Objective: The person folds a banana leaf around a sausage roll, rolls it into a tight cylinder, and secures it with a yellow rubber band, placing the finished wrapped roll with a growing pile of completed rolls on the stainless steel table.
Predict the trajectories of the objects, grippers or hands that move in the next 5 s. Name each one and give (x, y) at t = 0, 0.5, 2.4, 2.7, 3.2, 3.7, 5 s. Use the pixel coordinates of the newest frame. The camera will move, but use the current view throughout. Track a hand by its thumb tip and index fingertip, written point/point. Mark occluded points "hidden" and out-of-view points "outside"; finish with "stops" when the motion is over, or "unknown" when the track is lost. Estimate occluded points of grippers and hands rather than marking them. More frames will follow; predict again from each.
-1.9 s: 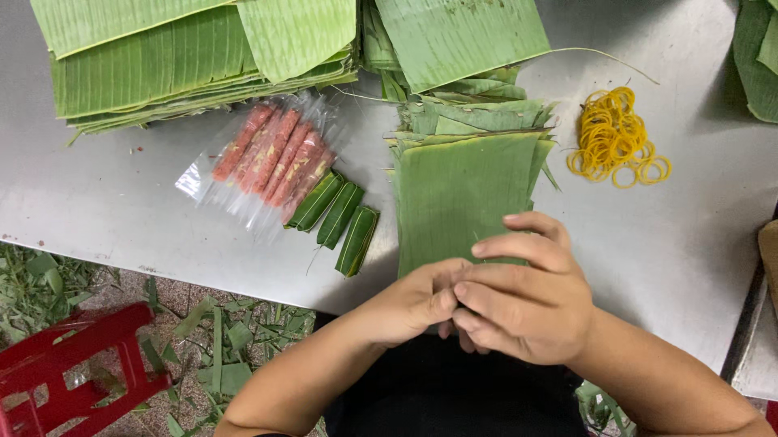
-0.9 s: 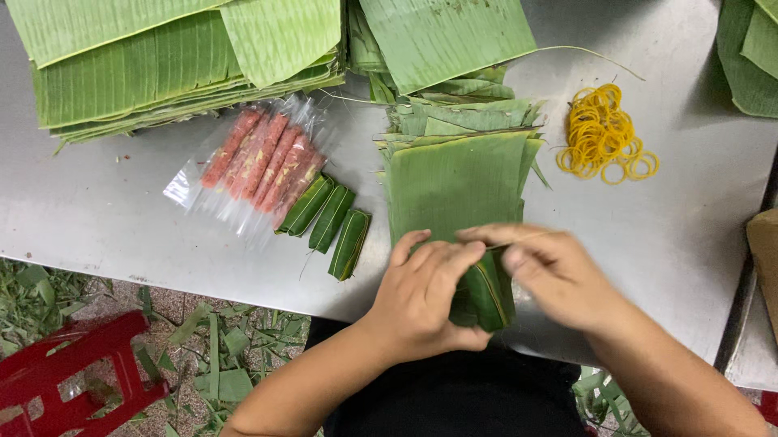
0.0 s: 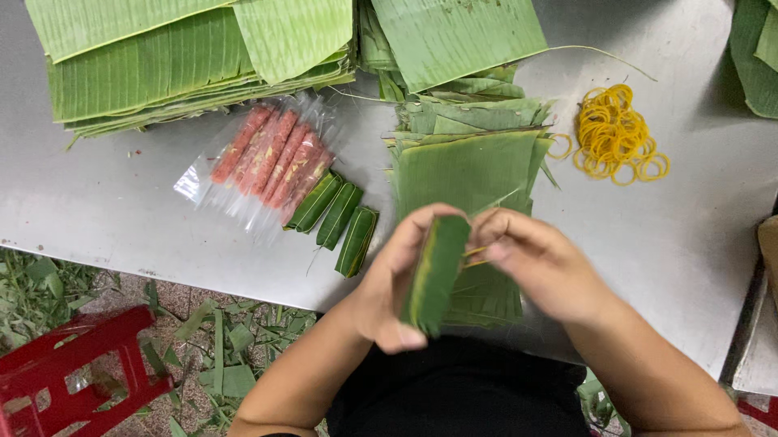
banana leaf wrapped roll: (435, 274) (432, 243) (321, 208) stops
pale green banana leaf sheet: (458, 36) (458, 36) hidden (460, 134) (297, 160) (206, 151) (475, 251)
yellow rubber band: (474, 256) (421, 250) hidden hidden hidden hidden hidden
left hand: (446, 353)/(463, 224) (433, 303)/(433, 199) (357, 235)/(359, 184) (383, 165)/(412, 147) (291, 165)/(329, 152) (250, 158)/(277, 134) (474, 272)/(496, 255)
right hand: (497, 248)/(490, 244) (451, 304)/(457, 298) unknown

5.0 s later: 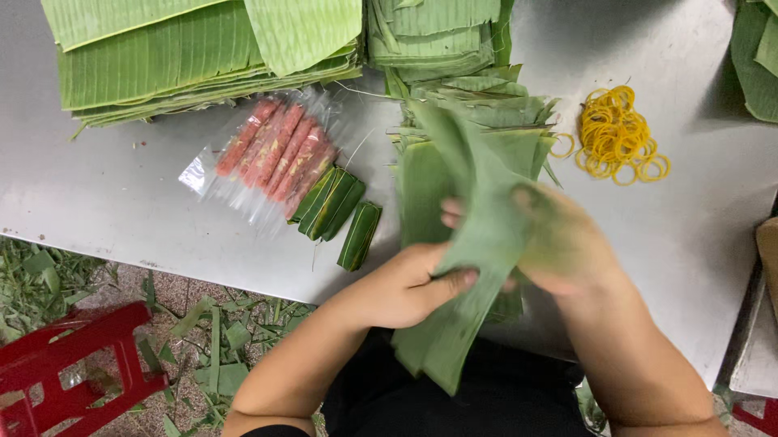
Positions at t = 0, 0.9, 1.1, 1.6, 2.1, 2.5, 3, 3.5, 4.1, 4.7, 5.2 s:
pale green banana leaf sheet: (477, 249) (471, 258) (500, 175) (464, 208) (462, 210) (462, 210) (461, 206) (458, 186) (455, 222) (456, 216) (455, 199)
plastic-wrapped pink sausage: (247, 136) (247, 136) (261, 122) (273, 136) (449, 244) (463, 251) hidden hidden hidden hidden hidden
green banana leaf wrapper with yellow edge: (432, 200) (432, 200) (432, 200) (432, 200) (432, 200) (432, 200) (432, 200) (432, 200) (432, 200) (456, 232) (456, 208)
left hand: (476, 270)/(497, 254) (448, 271)/(442, 257) (274, 148)/(272, 137) (280, 165)/(265, 149) (422, 248)/(429, 229) (427, 246)/(406, 256) (450, 260)/(458, 236) (449, 226)/(448, 205) (428, 301)/(434, 285) (446, 226)/(449, 204) (452, 215)/(447, 199)
right hand: (520, 189)/(498, 154) (497, 257)/(495, 242) (498, 249)/(486, 223) (449, 277)/(443, 246) (498, 264)/(478, 253) (496, 256)/(507, 265) (479, 258)/(476, 235) (483, 234)/(467, 209) (476, 293)/(462, 240) (469, 254)/(466, 227) (466, 226)/(469, 199)

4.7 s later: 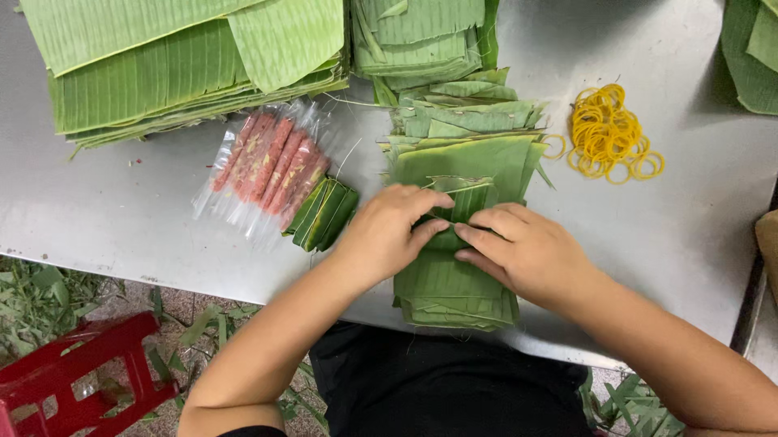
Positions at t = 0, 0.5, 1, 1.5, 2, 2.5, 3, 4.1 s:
pale green banana leaf sheet: (452, 218) (451, 202) hidden hidden hidden hidden hidden hidden
green banana leaf wrapper with yellow edge: (452, 235) (451, 211) (452, 198) (455, 183) (449, 246) (457, 264) (463, 276) (475, 263)
left hand: (443, 229)/(445, 207) (449, 218)/(443, 202) (444, 212)/(434, 195) (452, 209)/(455, 154) (455, 265)/(459, 228) (459, 289)/(457, 206) (469, 306)/(470, 226) (454, 298)/(484, 233)
right hand: (467, 256)/(463, 229) (463, 228)/(465, 202) (467, 222)/(461, 194) (466, 209)/(468, 168) (483, 240)/(461, 199) (466, 313)/(458, 243) (468, 314)/(461, 254) (494, 258)/(476, 243)

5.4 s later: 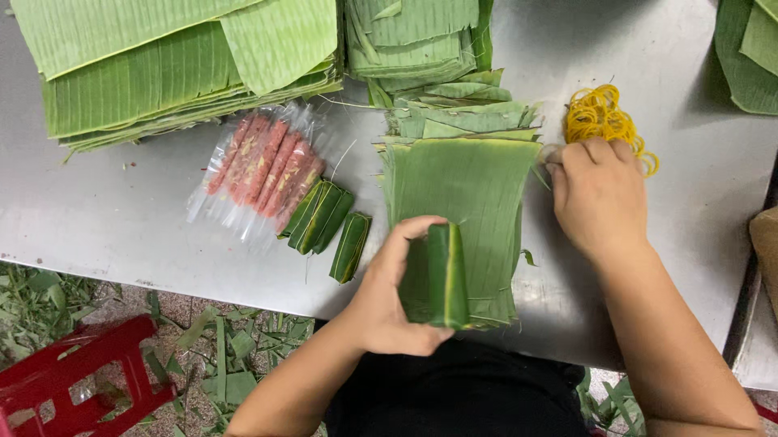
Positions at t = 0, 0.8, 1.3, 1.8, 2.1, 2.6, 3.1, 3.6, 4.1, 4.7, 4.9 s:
green banana leaf wrapper with yellow edge: (446, 274) (412, 242) (336, 205) (448, 276) (437, 302) (349, 220) (347, 225) (345, 230) (342, 236) stops
light green banana leaf piece: (280, 42) (280, 42) (280, 42) (280, 42) (280, 42) (286, 42) (331, 165) (372, 218) (453, 217) (435, 295) (453, 314)
yellow rubber band: (548, 154) (415, 264) (408, 259) (435, 281) (451, 313) hidden hidden hidden hidden hidden hidden
left hand: (445, 330)/(435, 224) (431, 288)/(392, 197) (362, 251)/(337, 180) (464, 316)/(414, 233) (443, 352)/(439, 244) (347, 280)/(363, 223) (345, 212)/(350, 191) (314, 194)/(333, 176) (442, 258)/(464, 244) (444, 256)/(458, 247) (463, 301)/(459, 281)
right hand: (552, 166)/(554, 163) (459, 318)/(461, 314) (491, 356)/(484, 342) (464, 322)/(424, 268) (464, 288)/(432, 257) (328, 153)/(318, 109) (432, 324)/(449, 285) (591, 211)/(581, 235) (468, 226)/(479, 165) (477, 352)/(458, 274) (466, 275)/(480, 257)

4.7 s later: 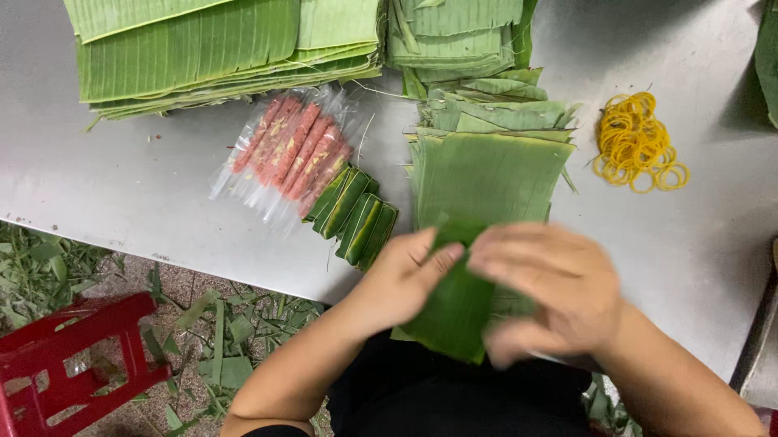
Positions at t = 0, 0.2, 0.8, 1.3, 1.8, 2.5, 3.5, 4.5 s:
light green banana leaf piece: (452, 291) (465, 312) (478, 217) (479, 220) (479, 220) (481, 217) (488, 223) hidden
plastic-wrapped pink sausage: (294, 143) (294, 143) (293, 130) (447, 234) (474, 246) hidden hidden hidden
green banana leaf wrapper with yellow edge: (486, 188) (486, 188) (486, 188) (486, 188) (486, 188) (486, 188) (487, 248) (474, 205)
left hand: (461, 253)/(474, 246) (476, 300)/(473, 280) (311, 149)/(295, 137) (424, 235)/(439, 220) (443, 249)/(434, 248) (459, 258)/(467, 235) (472, 253)/(478, 224) (461, 223)/(459, 195)
right hand: (491, 350)/(478, 271) (478, 275)/(494, 257) (468, 272)/(444, 247) (494, 264)/(482, 256) (504, 252)/(523, 262) (492, 262)/(492, 235) (496, 263)/(496, 242) (488, 225)/(484, 197)

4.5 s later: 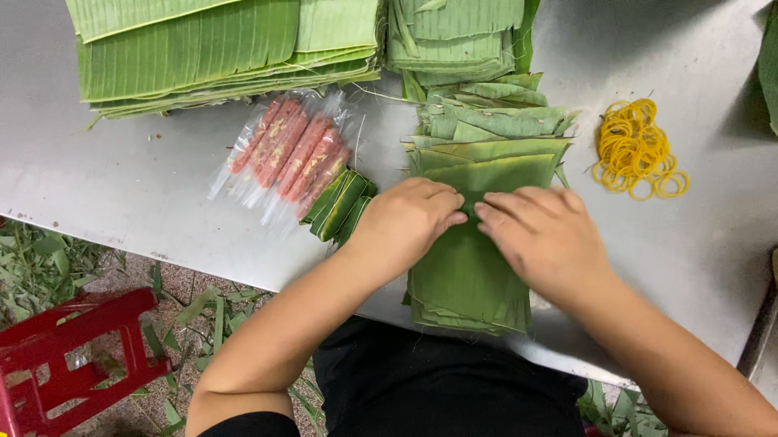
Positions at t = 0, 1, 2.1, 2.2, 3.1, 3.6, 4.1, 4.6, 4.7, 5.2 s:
green banana leaf wrapper with yellow edge: (472, 209) (452, 268) (482, 280) (483, 283) (492, 310) (474, 297) (443, 275) (429, 280) (436, 299) (432, 261)
yellow rubber band: hidden hidden hidden hidden hidden (602, 173) (483, 279) (479, 265) (485, 252) (437, 283)
left hand: (460, 226)/(458, 198) (458, 275)/(457, 220) (468, 312)/(480, 251) (459, 304)/(485, 278) (473, 338)/(489, 265) (470, 346)/(461, 239) (430, 334)/(463, 221) (410, 319)/(459, 225) (403, 331)/(446, 228) (440, 312)/(417, 210)
right hand: (486, 228)/(483, 201) (467, 312)/(450, 259) (493, 310)/(474, 299) (484, 313)/(474, 299) (506, 274)/(494, 266) (598, 179)/(607, 180) (510, 245)/(502, 256) (504, 244)/(497, 256) (530, 228)/(526, 252) (480, 364)/(465, 333)

